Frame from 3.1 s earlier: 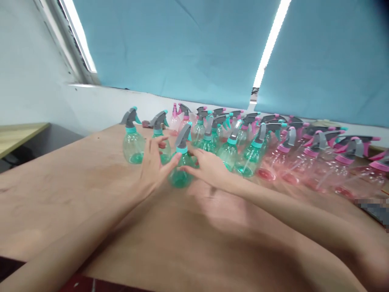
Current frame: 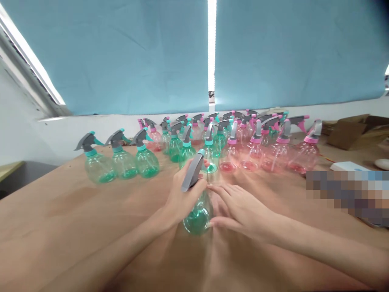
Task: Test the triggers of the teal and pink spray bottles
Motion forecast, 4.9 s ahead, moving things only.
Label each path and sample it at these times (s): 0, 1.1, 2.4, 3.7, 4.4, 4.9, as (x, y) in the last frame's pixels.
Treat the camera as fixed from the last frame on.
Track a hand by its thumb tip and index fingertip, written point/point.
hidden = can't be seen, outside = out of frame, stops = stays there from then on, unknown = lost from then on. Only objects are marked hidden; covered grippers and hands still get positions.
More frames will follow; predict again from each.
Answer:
teal spray bottle with grey head: (196, 201) (208, 162) (205, 162) stops
left hand: (202, 180)/(208, 166) (214, 168)/(218, 155) (212, 171)/(219, 155) (212, 172)/(220, 156) (212, 172)/(218, 159) (211, 171)/(213, 166)

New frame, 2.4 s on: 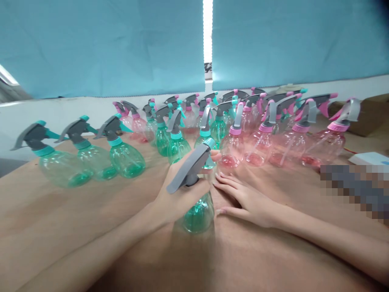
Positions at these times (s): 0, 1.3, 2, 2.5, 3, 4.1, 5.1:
left hand: (209, 181)/(220, 155) (209, 181)/(221, 157) (209, 182)/(219, 163) (208, 182)/(210, 175) (210, 180)/(218, 155) (207, 179)/(217, 155) (205, 179)/(212, 170)

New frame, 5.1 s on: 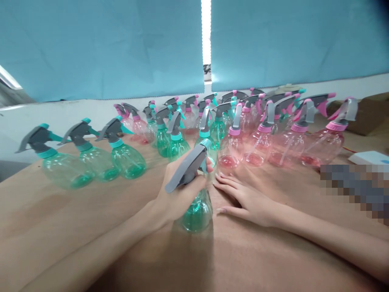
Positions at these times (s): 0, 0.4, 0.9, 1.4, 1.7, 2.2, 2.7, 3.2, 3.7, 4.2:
left hand: (205, 179)/(211, 170) (204, 177)/(212, 163) (205, 175)/(212, 154) (205, 176)/(212, 152) (204, 176)/(211, 154) (206, 175)/(210, 148) (204, 176)/(213, 160) (204, 178)/(209, 174) (204, 172)/(210, 154) (206, 170)/(209, 151)

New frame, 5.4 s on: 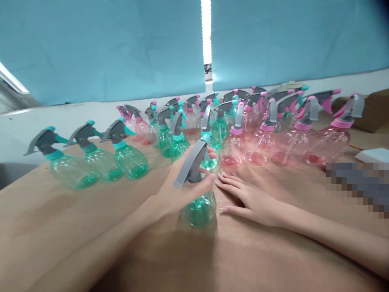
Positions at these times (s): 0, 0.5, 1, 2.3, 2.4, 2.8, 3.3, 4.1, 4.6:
teal spray bottle with grey head: (198, 188) (198, 188) (197, 189) (165, 198) (157, 192) (149, 168) (154, 157) stops
left hand: (214, 174)/(215, 157) (211, 175)/(213, 156) (210, 169)/(205, 164) (174, 190)/(166, 159) (155, 192)/(147, 167) (127, 200)/(129, 196) (130, 204)/(134, 202) (128, 199)/(130, 198) (127, 202)/(131, 199)

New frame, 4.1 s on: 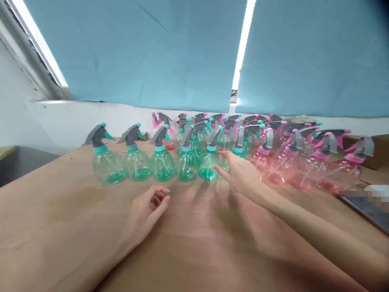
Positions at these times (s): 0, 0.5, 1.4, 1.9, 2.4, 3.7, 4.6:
teal spray bottle with grey head: (210, 157) (210, 159) (212, 177) (240, 218) (250, 228) (253, 216) (253, 209)
left hand: (168, 196)/(168, 195) (166, 199)/(166, 197) (179, 196)/(177, 194) (258, 192)/(247, 169) (253, 201)/(257, 182) (260, 199)/(270, 181) (262, 200)/(269, 176)
right hand: (215, 165)/(219, 154) (205, 159)/(214, 154) (209, 185)/(211, 165) (232, 241)/(228, 204) (257, 219)/(247, 202) (252, 223)/(242, 198) (254, 220)/(243, 198)

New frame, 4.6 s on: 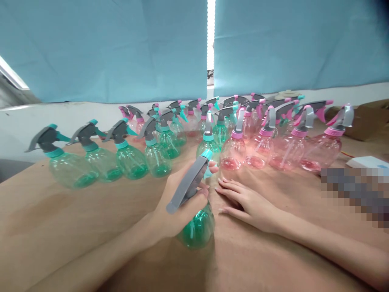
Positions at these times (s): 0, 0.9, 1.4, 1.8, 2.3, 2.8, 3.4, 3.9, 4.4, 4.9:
teal spray bottle with grey head: (195, 208) (192, 211) (191, 207) (193, 202) (195, 201) stops
left hand: (208, 196)/(220, 168) (203, 194)/(216, 179) (202, 192)/(214, 168) (205, 186)/(211, 161) (206, 184)/(212, 162) (207, 187)/(209, 155) (205, 188)/(211, 169) (202, 188)/(209, 165) (205, 186)/(209, 160) (204, 187)/(210, 161)

